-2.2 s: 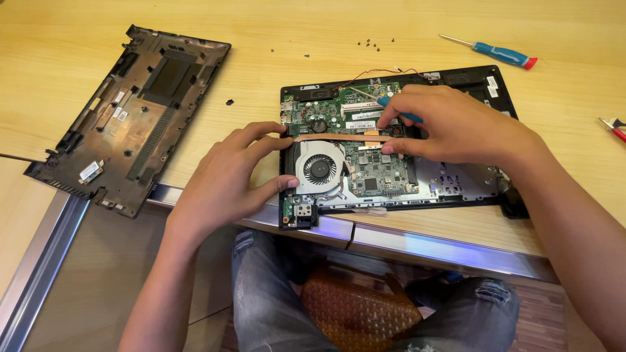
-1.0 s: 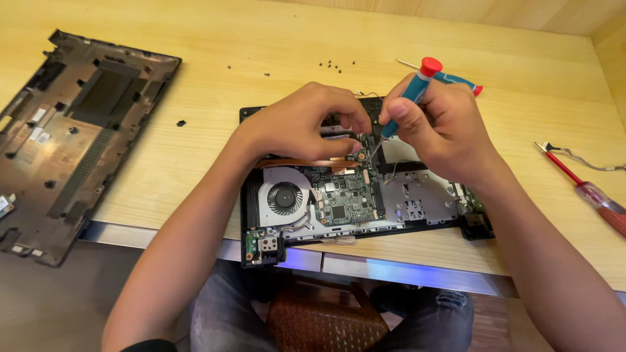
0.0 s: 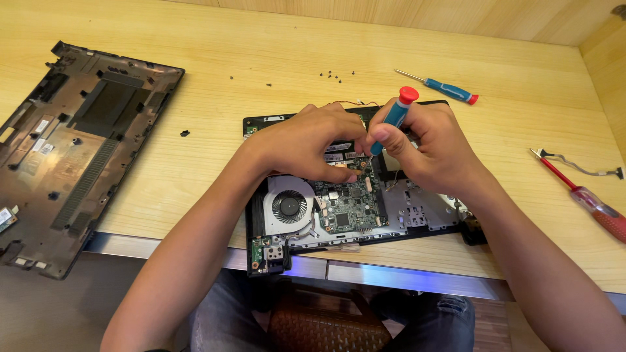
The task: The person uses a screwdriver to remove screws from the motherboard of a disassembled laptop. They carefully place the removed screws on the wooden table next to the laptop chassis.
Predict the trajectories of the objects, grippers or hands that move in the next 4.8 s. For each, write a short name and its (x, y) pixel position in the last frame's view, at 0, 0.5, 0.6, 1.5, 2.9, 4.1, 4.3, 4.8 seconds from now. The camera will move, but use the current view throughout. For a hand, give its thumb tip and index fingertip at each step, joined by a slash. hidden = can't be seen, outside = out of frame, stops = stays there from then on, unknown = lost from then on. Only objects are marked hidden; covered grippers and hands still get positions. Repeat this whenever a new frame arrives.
teal precision screwdriver with red cap: (385, 133) (380, 138) (379, 139) hidden (370, 155) hidden hidden hidden
left hand: (352, 181)/(354, 158) (354, 176)/(355, 159) (365, 165)/(359, 153) (382, 113)/(387, 113) (385, 116)/(377, 120) (398, 127)/(384, 133) (390, 126)/(377, 127) (380, 123)/(369, 127)
right hand: (368, 124)/(361, 135) (357, 145)/(361, 143) (355, 153)/(363, 143) (373, 141)/(360, 126) (379, 154)/(356, 122) (362, 164)/(357, 134) (370, 156)/(365, 156) (355, 157)/(368, 153)

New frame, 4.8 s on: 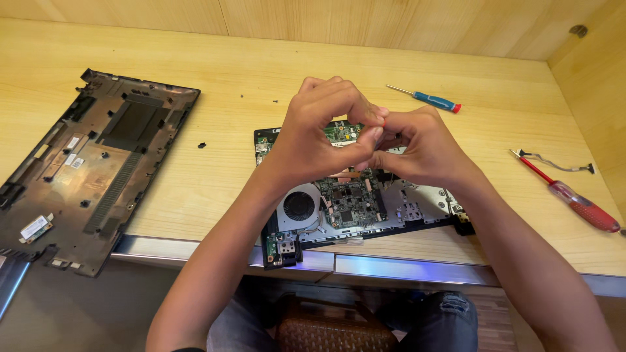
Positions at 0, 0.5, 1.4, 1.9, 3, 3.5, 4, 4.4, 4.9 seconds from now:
teal precision screwdriver with red cap: hidden (381, 138) (378, 137) (377, 138) (378, 137) (382, 143) (387, 135) (393, 119) (387, 125)
left hand: (376, 127)/(368, 130) (382, 126)/(379, 128) (369, 124)/(393, 105) (367, 127)/(394, 107) (371, 125)/(376, 127) (374, 133)/(380, 130) (374, 137)/(402, 119) (370, 130)/(397, 92) (371, 130)/(401, 93)
right hand: (356, 158)/(367, 155) (368, 151)/(374, 151) (373, 135)/(374, 129) (372, 135)/(375, 131) (367, 150)/(370, 135) (378, 150)/(383, 148) (379, 150)/(372, 136) (390, 116)/(389, 111) (378, 123)/(380, 115)

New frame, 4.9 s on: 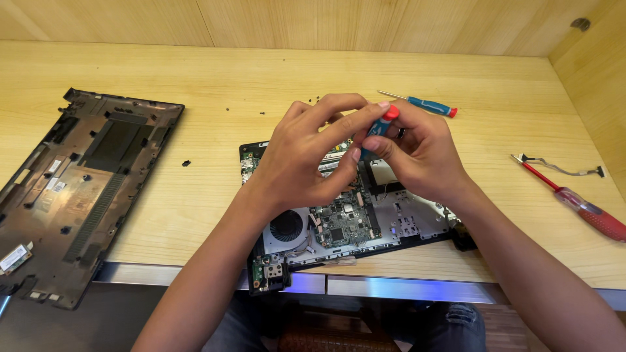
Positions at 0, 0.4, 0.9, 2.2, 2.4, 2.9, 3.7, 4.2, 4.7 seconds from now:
teal precision screwdriver with red cap: (372, 140) (371, 140) (367, 144) (354, 135) (355, 134) (355, 138) (359, 139) (352, 135) (356, 139)
left hand: (354, 146)/(382, 107) (353, 144)/(380, 108) (351, 144)/(377, 111) (358, 133)/(366, 102) (364, 134)/(363, 96) (371, 151)/(364, 101) (372, 143)/(372, 105) (363, 137)/(361, 102) (356, 145)/(367, 106)
right hand: (363, 138)/(364, 128) (365, 140)/(367, 127) (359, 143)/(360, 133) (347, 144)/(341, 138) (343, 145)/(359, 135) (340, 143)/(348, 125) (347, 150)/(367, 133) (355, 143)/(344, 145) (352, 152)/(354, 130)

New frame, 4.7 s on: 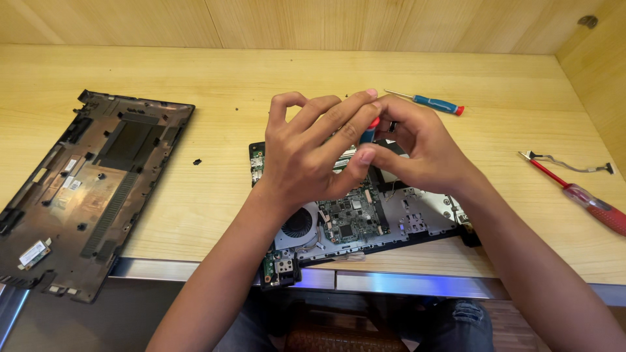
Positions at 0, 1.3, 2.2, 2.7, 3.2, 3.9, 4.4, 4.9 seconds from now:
teal precision screwdriver with red cap: (367, 138) (364, 138) (362, 137) (374, 129) (355, 143) (351, 148) (341, 151) (324, 154)
left hand: (368, 144)/(378, 106) (365, 138)/(375, 103) (369, 136)/(376, 106) (359, 134)/(373, 96) (317, 108)/(323, 103) (310, 191)/(303, 135) (313, 191)/(308, 137) (327, 137)/(337, 126)
right hand: (363, 151)/(364, 129) (359, 144)/(364, 125) (361, 143)/(358, 139) (373, 128)/(372, 115) (353, 136)/(353, 126) (348, 140)/(348, 129) (335, 151)/(337, 136) (302, 159)/(320, 120)

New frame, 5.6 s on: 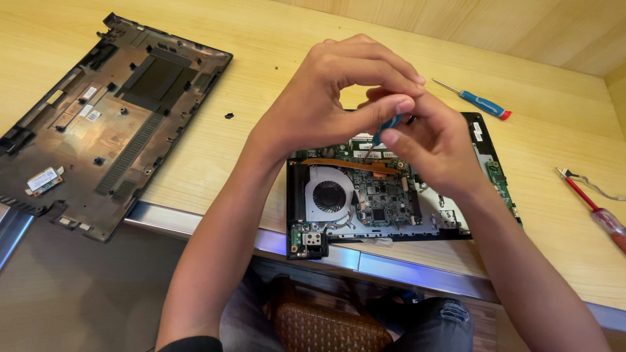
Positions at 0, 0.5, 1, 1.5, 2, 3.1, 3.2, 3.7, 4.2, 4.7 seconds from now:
teal precision screwdriver with red cap: (382, 130) (381, 133) (385, 133) (383, 131) (397, 123) (391, 124) (393, 122) (399, 125) (392, 133) (399, 147)
left hand: (413, 103)/(413, 103) (414, 104)/(415, 102) (417, 101)/(414, 104) (416, 91)/(415, 92) (421, 101)/(422, 101) (410, 94)/(413, 95) (412, 94)/(415, 95) (419, 102)/(426, 101) (421, 100)/(426, 97) (437, 110)/(440, 109)
right hand: (385, 134)/(378, 90) (394, 127)/(377, 93) (390, 130)/(373, 104) (377, 126)/(383, 109) (372, 136)/(389, 107) (374, 136)/(383, 120) (373, 135)/(389, 120) (372, 134)/(385, 114) (381, 132)/(385, 120) (398, 140)/(401, 133)

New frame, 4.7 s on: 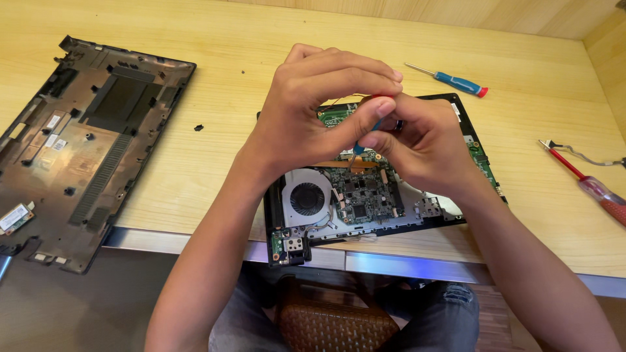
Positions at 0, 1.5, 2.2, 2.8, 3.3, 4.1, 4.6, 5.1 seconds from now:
left hand: (392, 101)/(395, 100) (372, 100)/(376, 108) (372, 102)/(378, 110) (378, 106)/(384, 115) (372, 105)/(377, 109) (377, 110)/(389, 111) (372, 107)/(375, 110) (375, 106)/(375, 115)
right hand: (363, 135)/(368, 127) (359, 146)/(344, 119) (361, 144)/(343, 107) (347, 141)/(366, 121) (366, 155)/(343, 98) (349, 143)/(365, 132) (345, 154)/(356, 124) (343, 151)/(350, 134)

